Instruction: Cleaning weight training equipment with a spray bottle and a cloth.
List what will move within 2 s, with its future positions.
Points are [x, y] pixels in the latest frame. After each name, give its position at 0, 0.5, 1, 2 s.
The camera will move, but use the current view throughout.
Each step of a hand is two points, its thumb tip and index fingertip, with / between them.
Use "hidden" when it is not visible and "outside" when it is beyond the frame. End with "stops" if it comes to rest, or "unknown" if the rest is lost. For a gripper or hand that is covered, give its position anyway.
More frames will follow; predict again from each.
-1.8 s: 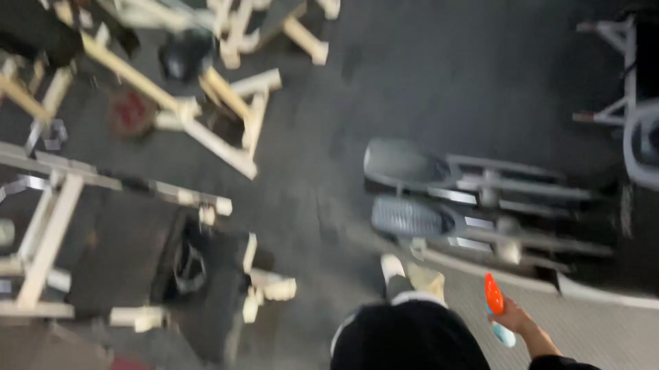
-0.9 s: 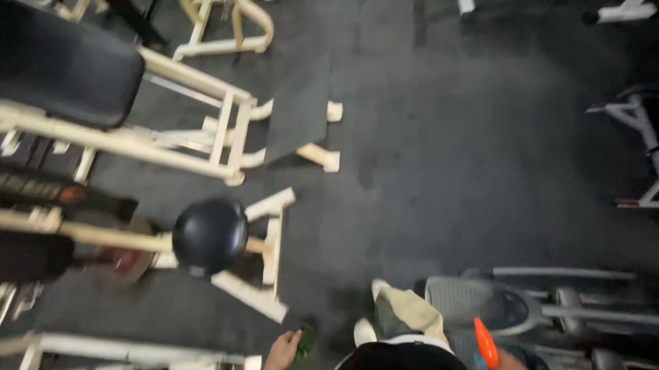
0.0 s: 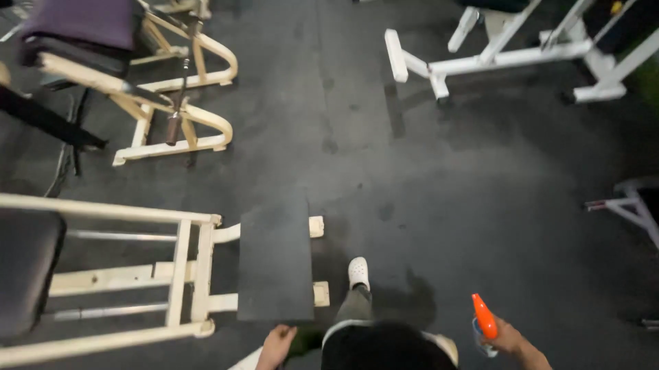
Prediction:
spray bottle with orange nozzle: [485, 324] [454, 238] [372, 54] outside
green cloth: [306, 341] [303, 172] [286, 59] outside
left hand: [295, 333]/[288, 339] [297, 172]/[303, 167] [300, 66]/[290, 54] outside
right hand: [477, 345]/[474, 328] [443, 221]/[443, 212] [374, 61]/[367, 49] outside

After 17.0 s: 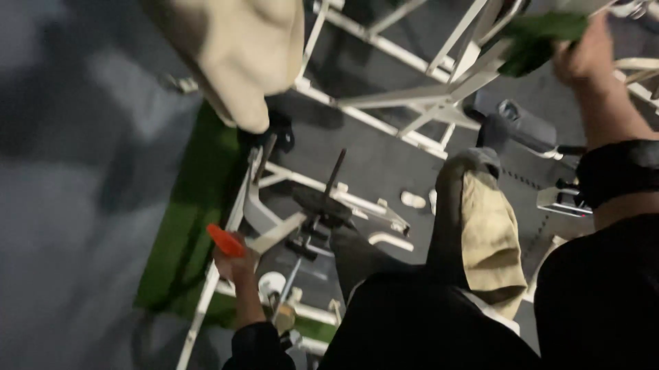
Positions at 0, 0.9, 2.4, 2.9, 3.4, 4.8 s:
spray bottle with orange nozzle: [229, 245] [444, 148] hidden hidden [413, 100] hidden
green cloth: [537, 41] [532, 54] hidden hidden hidden hidden
left hand: [235, 236]/[230, 236] [451, 127]/[448, 111] unknown
right hand: [628, 29]/outside [543, 52]/outside unknown

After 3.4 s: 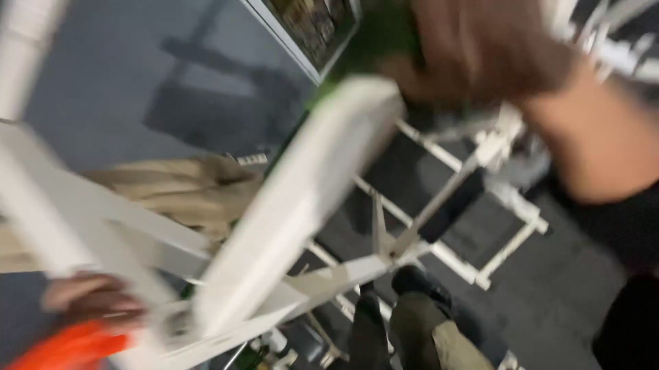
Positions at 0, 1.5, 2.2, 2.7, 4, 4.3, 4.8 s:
spray bottle with orange nozzle: [72, 347] hidden outside outside outside hidden [355, 232]
green cloth: hidden hidden [381, 101] [381, 98] [393, 106] [395, 90] outside
left hand: [105, 325]/[127, 311] [141, 236]/[62, 229] [188, 355]/[116, 311] [184, 348]/[105, 309] outside outside [340, 192]/[329, 174]

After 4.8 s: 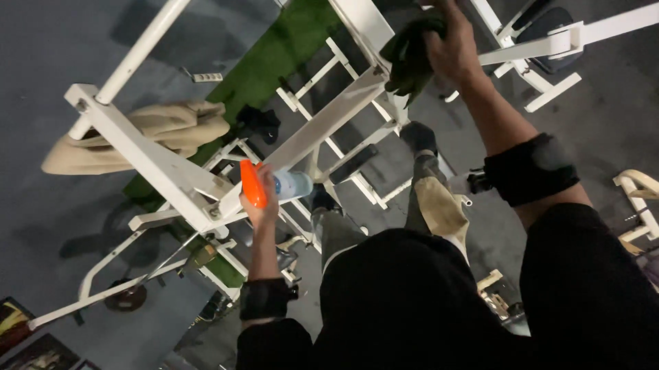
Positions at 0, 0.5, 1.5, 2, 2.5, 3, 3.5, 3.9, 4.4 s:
spray bottle with orange nozzle: [273, 185] [299, 174] [304, 181] [307, 164] [272, 176] [256, 148] [258, 157] [273, 190] [275, 179]
green cloth: [409, 57] [363, 63] [360, 61] [365, 57] [369, 58] [372, 59] [375, 60] [377, 54] [377, 48]
left hand: [270, 173]/[268, 167] [296, 161]/[281, 154] [299, 165]/[290, 157] [307, 156]/[308, 145] [267, 162]/[259, 153] [249, 130]/[244, 123] [250, 135]/[241, 128] [265, 177]/[249, 166] [273, 167]/[246, 165]
right hand: [431, 36]/[423, 6] [369, 58]/[363, 50] [365, 53]/[358, 49] [372, 54]/[358, 40] [375, 60]/[357, 39] [374, 43]/[358, 41] [382, 60]/[365, 41] [377, 51]/[360, 36] [370, 41]/[363, 31]

